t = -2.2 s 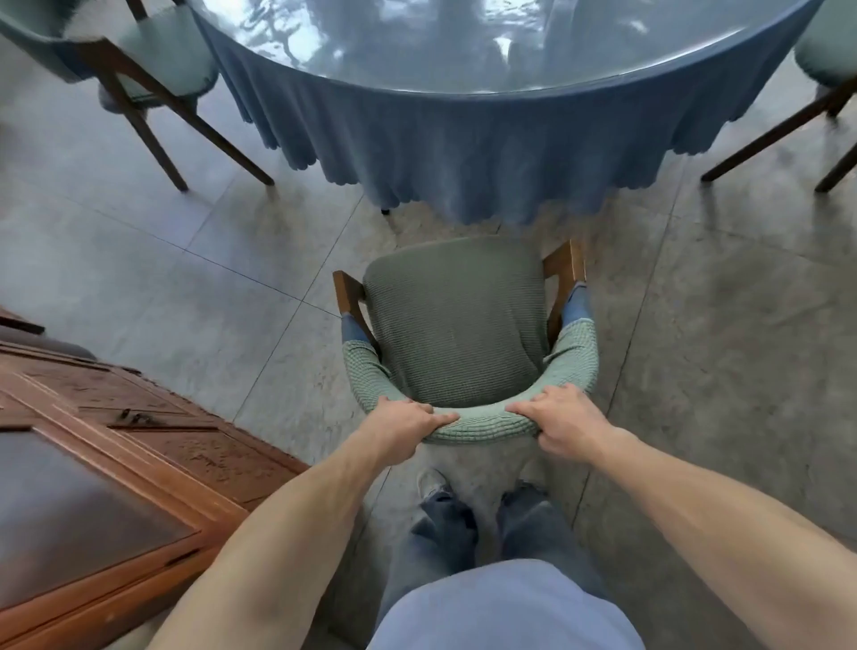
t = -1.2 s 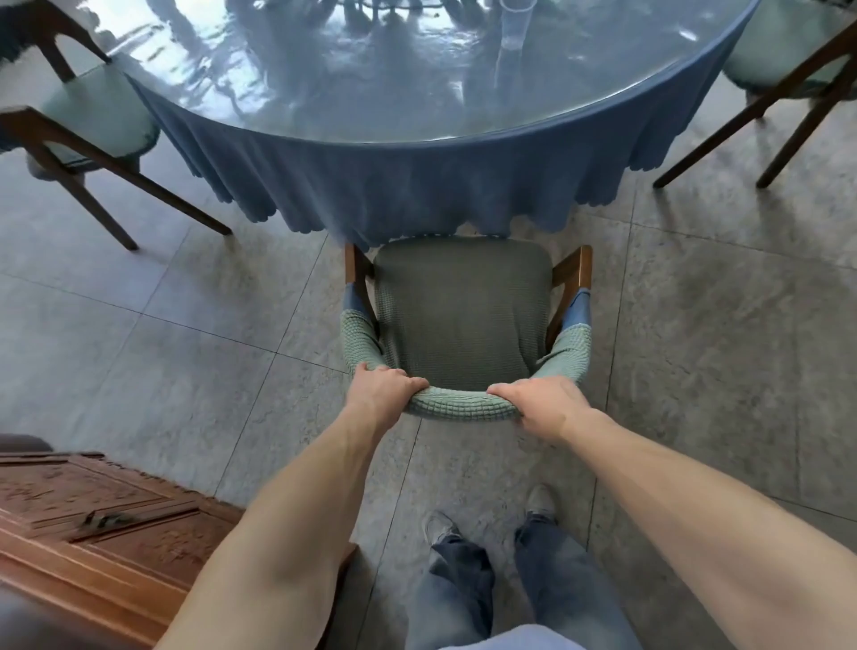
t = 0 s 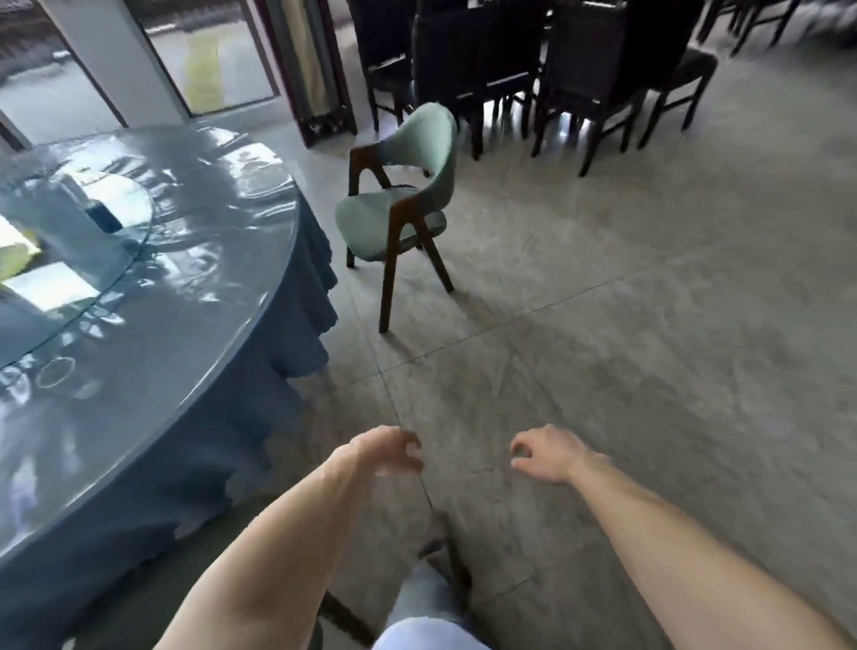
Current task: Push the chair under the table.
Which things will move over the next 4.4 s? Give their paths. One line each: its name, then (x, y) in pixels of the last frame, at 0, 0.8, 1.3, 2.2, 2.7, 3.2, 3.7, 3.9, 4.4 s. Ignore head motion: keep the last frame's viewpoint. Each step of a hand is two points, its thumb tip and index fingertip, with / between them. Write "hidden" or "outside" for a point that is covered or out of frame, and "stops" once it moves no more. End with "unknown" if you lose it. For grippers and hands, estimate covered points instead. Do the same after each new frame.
green knit-covered wooden armchair: (399, 204) (399, 204) (399, 204) (399, 204) (399, 204) (399, 204) (397, 210) (399, 215) (378, 216)
left hand: (423, 460)/(422, 441) (455, 275)/(453, 272) (505, 201)/(501, 199) (508, 130)/(501, 134) (470, 111)/(461, 118) (454, 98)/(450, 104) (453, 129)/(439, 137) (451, 138)/(438, 146) (425, 149)/(412, 152)
right hand: (512, 458)/(511, 450) (516, 265)/(516, 265) (561, 188)/(558, 190) (547, 116)/(545, 120) (500, 98)/(496, 104) (456, 79)/(448, 86) (439, 115)/(428, 123) (437, 122)/(430, 132) (416, 126)/(411, 139)

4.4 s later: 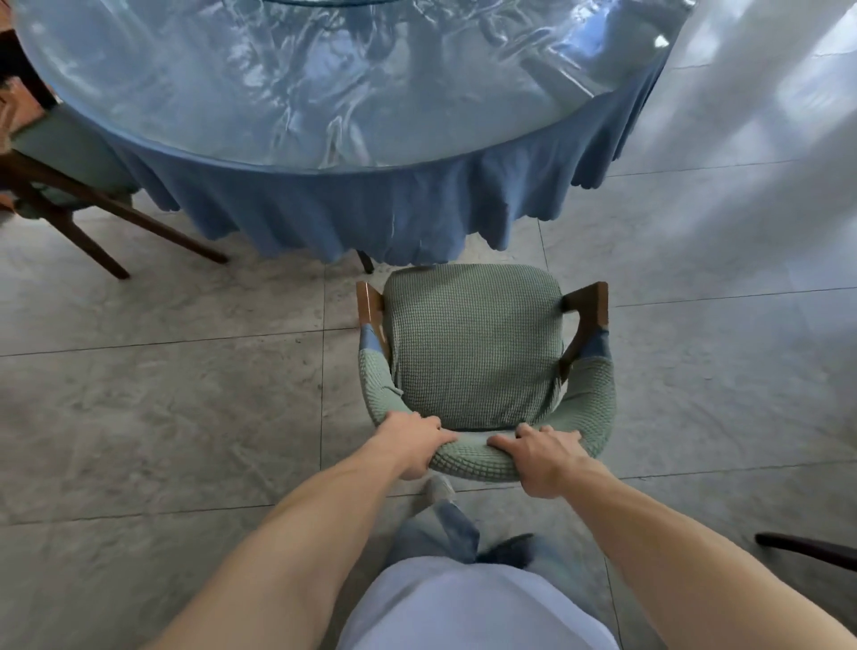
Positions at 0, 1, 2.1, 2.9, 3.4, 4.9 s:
green knit-covered wooden armchair: (479, 362) (473, 340) (472, 254) (471, 316) (471, 316) hidden
left hand: (416, 456)/(450, 431) (383, 403)/(417, 386) (431, 246)/(455, 239) (621, 179)/(603, 176) (751, 96)/(732, 102) outside
right hand: (520, 468)/(486, 440) (483, 431)/(451, 394) (526, 227)/(489, 218) (676, 180)/(664, 173) (832, 105)/(824, 106) outside

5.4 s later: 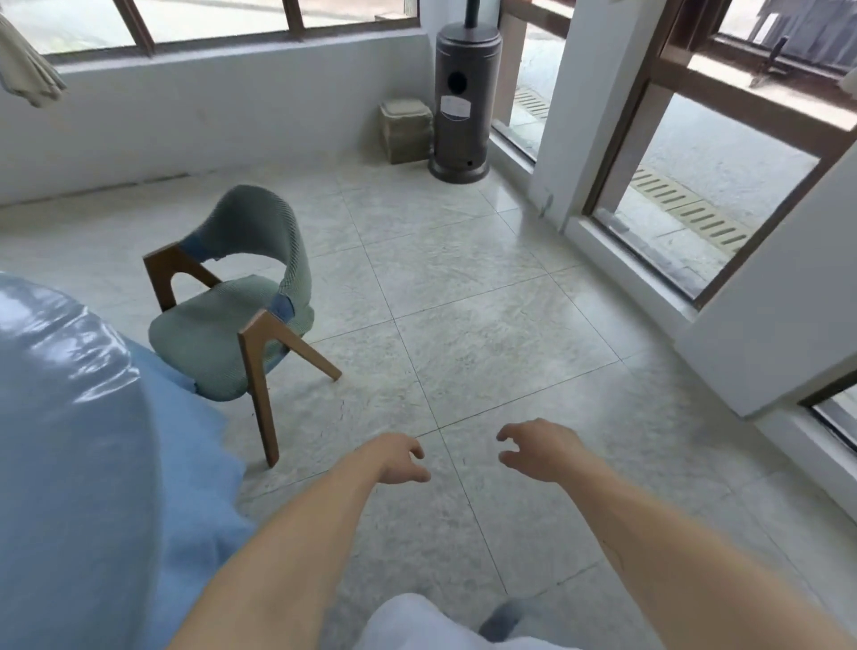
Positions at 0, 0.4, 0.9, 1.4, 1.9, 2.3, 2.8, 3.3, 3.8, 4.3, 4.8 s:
green knit-covered wooden armchair: (234, 308) (234, 308) (234, 308) (234, 308) (234, 308) (234, 308) (234, 308) (243, 286) (240, 294) (183, 320) (147, 347)
left hand: (431, 470)/(421, 451) (439, 343)/(429, 337) (445, 239)/(433, 242) (390, 194)/(380, 200) (333, 170)/(324, 179) (294, 168)/(283, 182) (276, 175)/(267, 187) (289, 210)/(277, 227) (287, 232)/(263, 235) (223, 251)/(200, 257) (163, 279)/(149, 286)
right hand: (499, 445)/(497, 429) (489, 327)/(487, 322) (474, 225)/(470, 226) (418, 175)/(415, 178) (353, 146)/(350, 149) (300, 138)/(293, 145) (267, 155)/(252, 164) (261, 196)/(247, 209) (251, 204)/(252, 223) (184, 226)/(188, 244) (116, 253)/(118, 268)

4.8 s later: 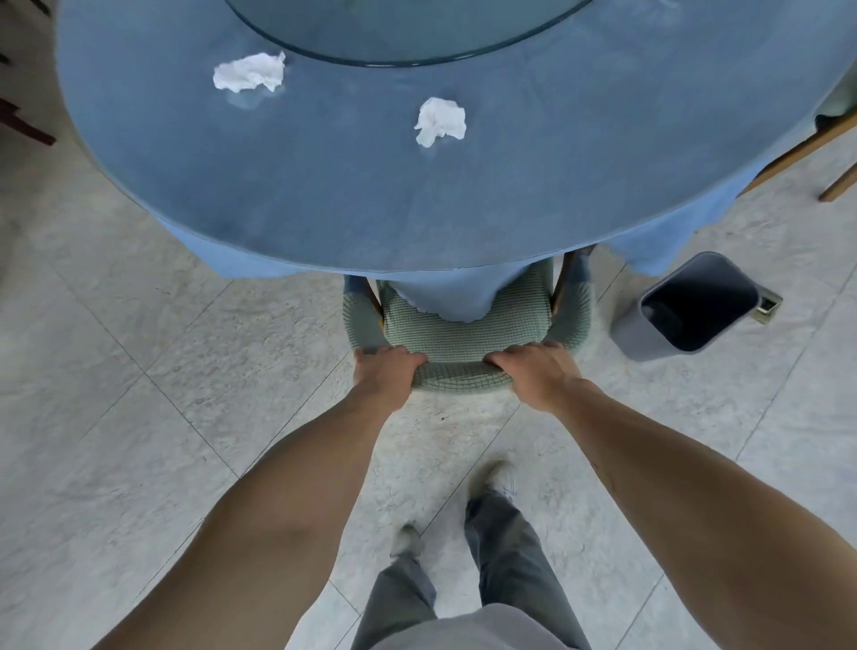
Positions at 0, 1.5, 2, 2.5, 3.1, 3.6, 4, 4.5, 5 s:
green knit-covered wooden armchair: (466, 335) hidden hidden hidden hidden hidden hidden hidden outside
left hand: (399, 382)/(423, 365) outside outside outside outside outside outside outside outside
right hand: (515, 376)/(488, 359) outside outside outside outside outside outside outside outside

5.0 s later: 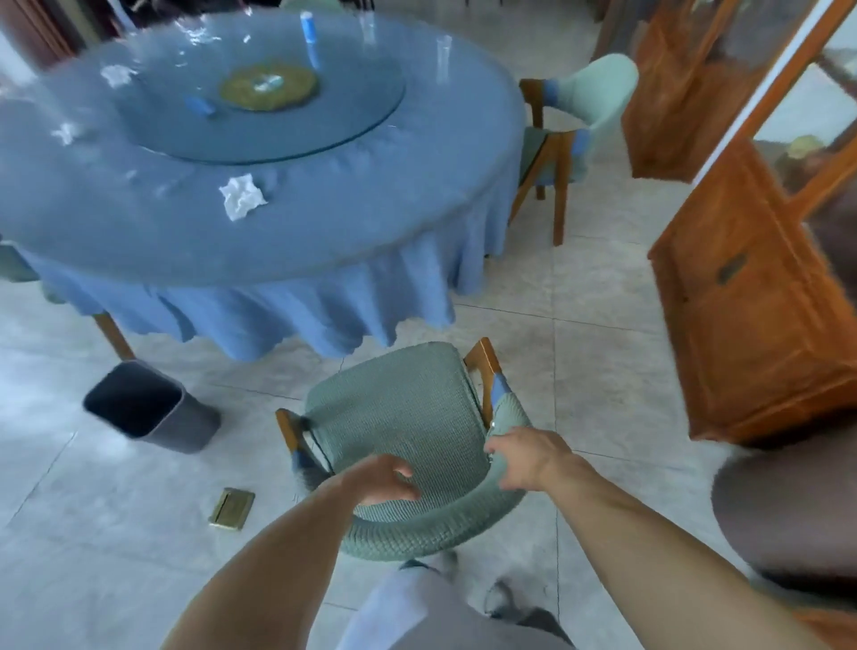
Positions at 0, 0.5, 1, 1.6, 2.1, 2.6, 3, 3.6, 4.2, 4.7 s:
green knit-covered wooden armchair: (404, 442) (413, 441) (414, 439) (388, 375) (374, 313) (377, 293) (377, 277) (367, 275) stops
left hand: (419, 499)/(410, 476) (428, 558)/(401, 520) (417, 552)/(409, 519) (359, 438)/(367, 415) (349, 333)/(355, 323) (346, 292)/(354, 286) (342, 291)/(348, 288) (490, 222)/(481, 219) (605, 187)/(603, 184) (621, 144)/(619, 145)
right hand: (502, 480)/(483, 448) (510, 517)/(490, 496) (506, 499)/(490, 485) (454, 399)/(424, 397) (428, 295)/(398, 303) (417, 271)/(400, 273) (427, 265)/(405, 258) (569, 209)/(555, 204) (683, 207)/(679, 201) (682, 149)/(679, 146)

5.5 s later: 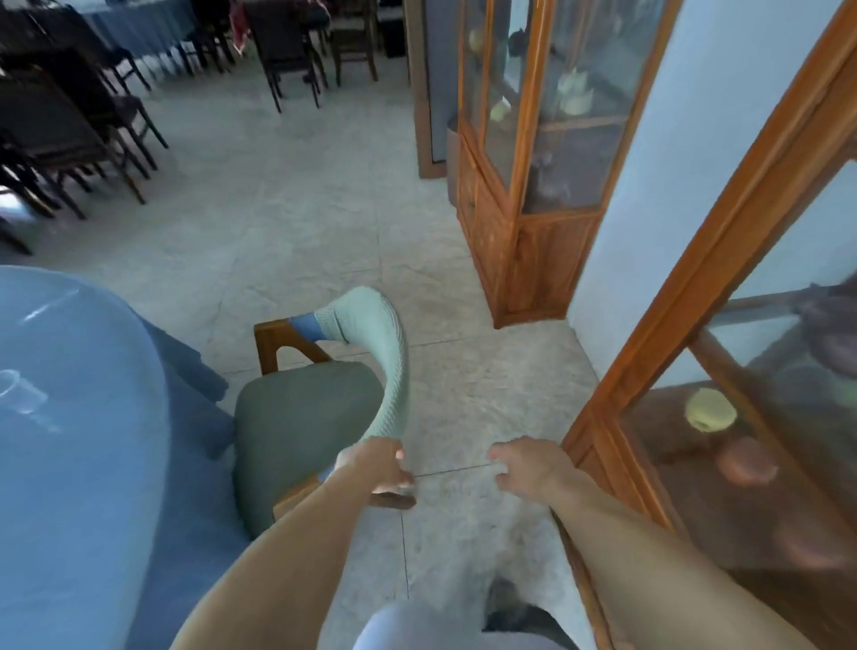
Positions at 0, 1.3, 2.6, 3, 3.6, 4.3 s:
green armchair with dark gray-green seat: (325, 409) (326, 393) (305, 384) (245, 404) (207, 401) (194, 391)
left hand: (415, 481)/(403, 455) (405, 337)/(383, 355) (375, 370)/(353, 366) (288, 402)/(271, 394) (205, 423)/(191, 416) (205, 410)/(190, 412)
right hand: (498, 472)/(493, 454) (390, 310)/(365, 328) (355, 314)/(348, 334) (279, 343)/(269, 370) (199, 360)/(192, 386) (199, 354)/(185, 368)

